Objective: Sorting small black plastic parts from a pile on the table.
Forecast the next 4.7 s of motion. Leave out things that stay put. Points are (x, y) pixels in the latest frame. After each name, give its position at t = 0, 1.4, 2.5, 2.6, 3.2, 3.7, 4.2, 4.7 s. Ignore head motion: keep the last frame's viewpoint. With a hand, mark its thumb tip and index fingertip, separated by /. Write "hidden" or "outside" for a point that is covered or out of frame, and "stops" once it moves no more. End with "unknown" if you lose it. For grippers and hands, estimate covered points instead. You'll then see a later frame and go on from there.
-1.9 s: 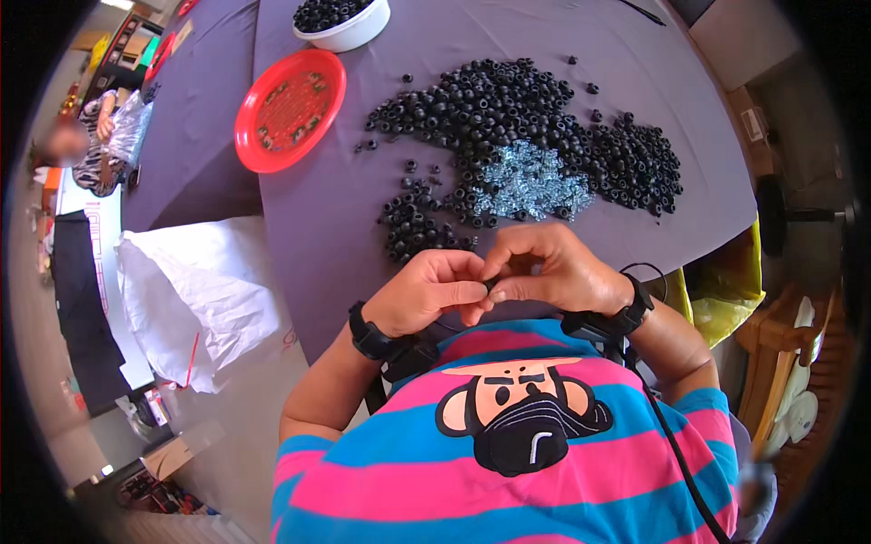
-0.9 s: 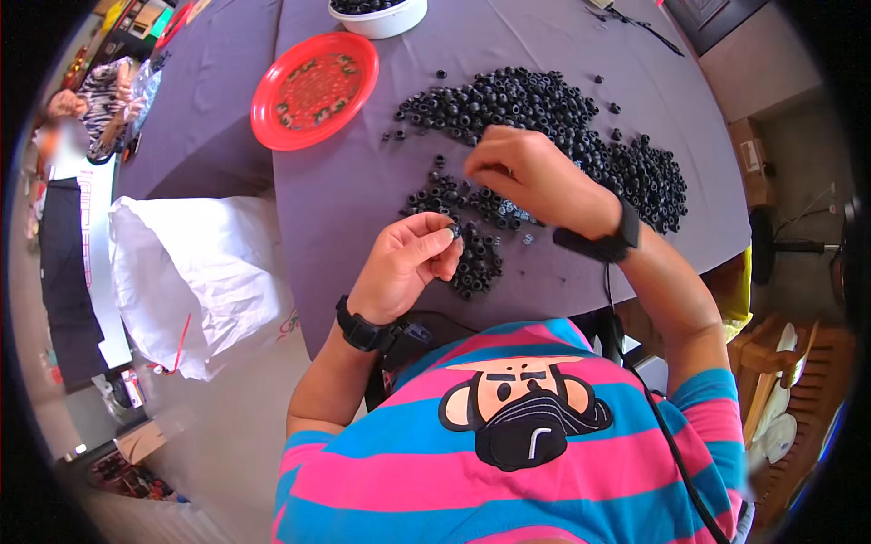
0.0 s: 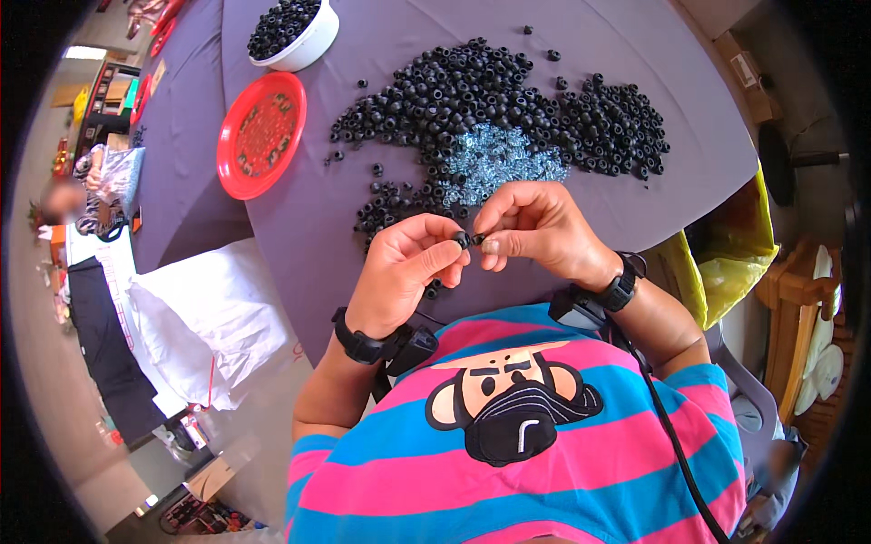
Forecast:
round black plastic bead: (461, 239) (466, 261) (481, 267) (482, 264) (614, 119) hidden hidden hidden
small black plastic ring: (478, 239) (476, 262) hidden hidden hidden hidden hidden hidden
left hand: (450, 244)/(457, 235) (459, 262)/(466, 254) (477, 270)/(487, 265) (477, 268)/(486, 260) (388, 185)/(385, 170) (403, 185)/(403, 176) (454, 218)/(456, 203) (454, 223)/(452, 208)
right hand: (488, 243)/(481, 231) (484, 279)/(471, 255) (488, 289)/(476, 271) (489, 284)/(478, 266) (621, 132)/(612, 109) (569, 194)/(553, 174) (519, 217)/(512, 208) (517, 238)/(507, 222)

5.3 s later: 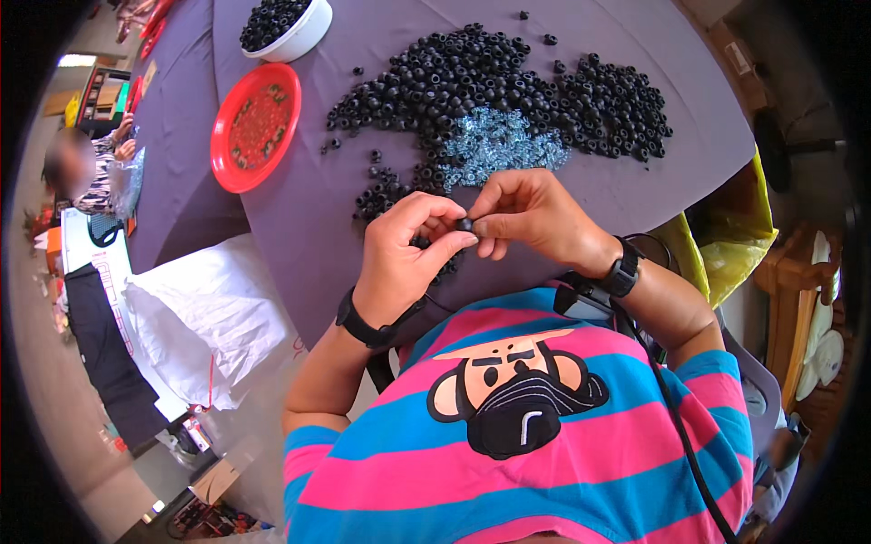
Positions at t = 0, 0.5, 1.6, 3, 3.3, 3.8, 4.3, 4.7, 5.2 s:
round black plastic bead: (464, 224) (461, 224) (413, 234) (412, 231) (393, 237) (395, 232) (397, 234) (433, 230) (463, 217)
left hand: (466, 237)/(459, 215) (454, 230)/(461, 210) (403, 238)/(413, 224) (405, 236)/(417, 229) (385, 240)/(397, 235) (383, 236)/(397, 231) (386, 237)/(399, 230) (420, 232)/(432, 225) (449, 220)/(463, 214)
right hand: (479, 223)/(475, 221) (485, 213)/(468, 210) (460, 240)/(461, 233) (473, 224)/(462, 208) (477, 253)/(470, 249) (496, 222)/(484, 214) (477, 259)/(470, 248) (496, 225)/(482, 214) (489, 223)/(477, 208)

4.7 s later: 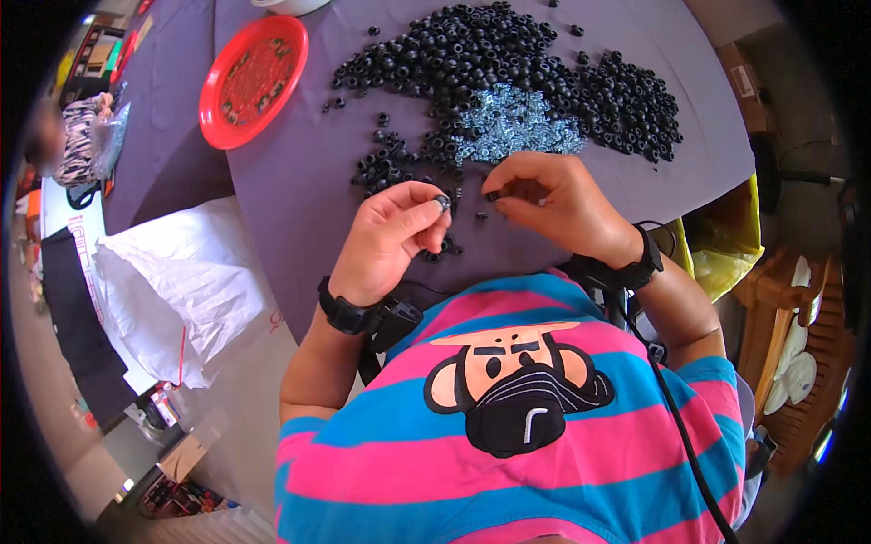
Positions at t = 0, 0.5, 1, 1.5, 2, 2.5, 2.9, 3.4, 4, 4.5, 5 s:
round black plastic bead: (442, 203) (479, 193) (475, 196) (473, 202) (487, 233) (509, 260) (521, 284) (546, 287) (660, 98) hidden hidden
small black plastic ring: (491, 196) (499, 190) (488, 198) (485, 207) (499, 238) hidden hidden hidden hidden hidden hidden
pile of black plastic beads: (627, 106) (627, 106) (627, 106) (627, 106) (627, 106) (627, 106) (627, 106) (627, 106) (627, 106) (641, 102) (653, 103)
left hand: (428, 204)/(441, 198) (465, 193)/(479, 189) (458, 196)/(471, 191) (459, 204)/(471, 197) (475, 230)/(484, 229) (502, 265)/(501, 262) (521, 299)/(503, 281) (532, 304)/(513, 278) (579, 200)/(578, 169) (582, 207)/(584, 169) (580, 211)/(582, 170)
right hand: (508, 205)/(496, 192) (508, 201)/(498, 184) (500, 209)/(491, 187) (499, 211)/(494, 197) (504, 251)/(481, 226) (521, 281)/(504, 255) (538, 307)/(516, 274) (569, 311)/(546, 281) (661, 110)/(660, 90) (607, 139)/(600, 104) (599, 136)/(594, 114)

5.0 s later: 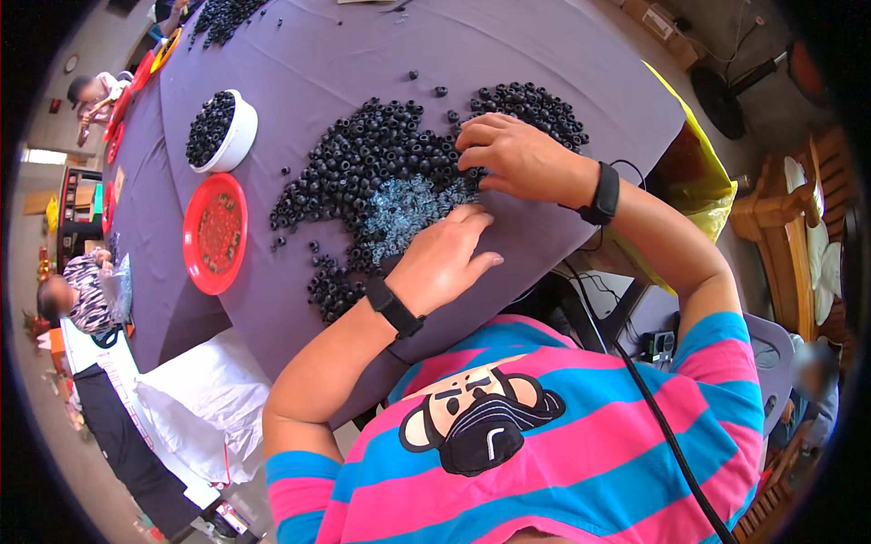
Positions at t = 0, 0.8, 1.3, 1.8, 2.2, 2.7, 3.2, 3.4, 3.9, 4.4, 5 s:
pile of black plastic beads: (527, 122) (529, 122) (531, 122) (528, 119) (530, 125) (537, 143) stops
left hand: (493, 259)/(485, 220) (487, 278)/(481, 238) (491, 282)/(483, 244) (493, 281)/(488, 243) (496, 283)/(489, 245) (495, 286)/(491, 247) (495, 286)/(491, 245) (494, 290)/(490, 248) (490, 287)/(487, 248) (491, 290)/(486, 251) (497, 278)/(492, 236)
right hand: (491, 181)/(475, 166) (500, 178)/(490, 166) (495, 190)/(486, 179) (508, 157)/(501, 144) (503, 145)/(497, 135) (469, 131)/(457, 117) (477, 104)/(466, 94) (430, 81)/(414, 74) (447, 76)/(441, 70) (445, 89)/(438, 86) (452, 98)/(437, 88)

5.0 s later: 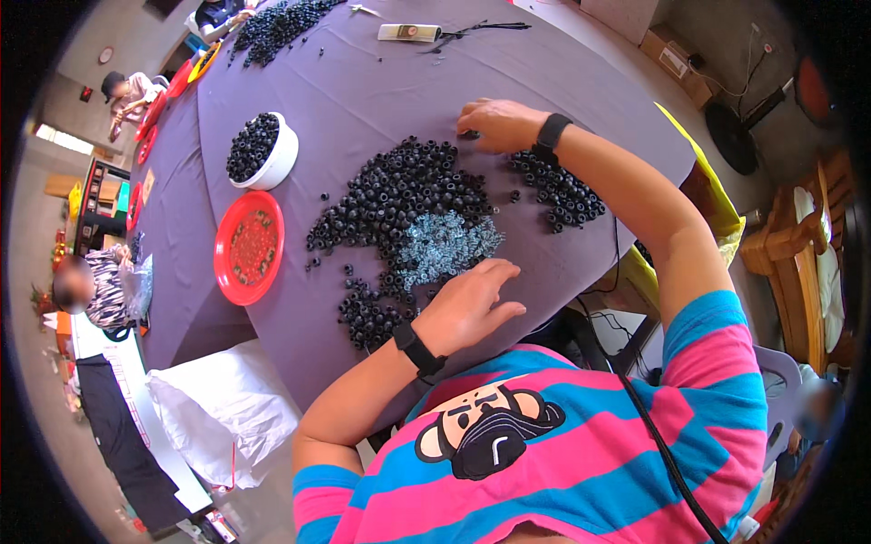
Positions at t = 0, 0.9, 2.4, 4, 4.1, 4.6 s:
pile of black plastic beads: (559, 188) (559, 188) (581, 156) (640, 147) (640, 147) (625, 157)
left hand: (517, 310)/(513, 271) (559, 236)/(539, 176) (542, 195)/(555, 126) (536, 225)/(535, 179) (546, 211)/(543, 169) (580, 168)/(574, 112)
right hand: (481, 142)/(467, 131) (637, 278)/(645, 259) (577, 215)/(569, 189) (549, 147)/(535, 125) (552, 141)/(540, 123) (619, 135)/(615, 120)

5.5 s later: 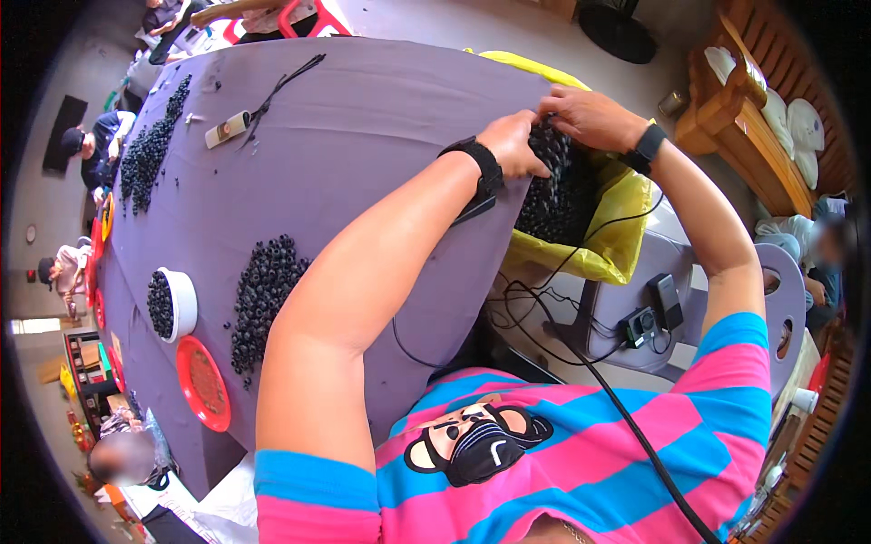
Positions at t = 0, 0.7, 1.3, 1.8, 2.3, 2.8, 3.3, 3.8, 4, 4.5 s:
pile of black plastic beads: (548, 152) (552, 209) (552, 209) hidden hidden hidden hidden hidden hidden hidden
left hand: (540, 172)/(528, 126) (407, 243)/(392, 193) (541, 191)/(535, 161) (313, 433)/(307, 356) (296, 459)/(279, 443) (207, 462)/(200, 441) (197, 494)/(187, 477) (212, 514)/(200, 496) (237, 498)/(226, 476) (326, 406)/(318, 390)
right hand: (555, 124)/(547, 116) (488, 170)/(501, 147) (567, 170)/(557, 153) (467, 280)/(443, 266) (377, 367)/(361, 361) (388, 407)/(372, 400) (424, 414)/(416, 405) (451, 382)/(439, 378) (444, 387)/(434, 385) (442, 389)/(445, 383)

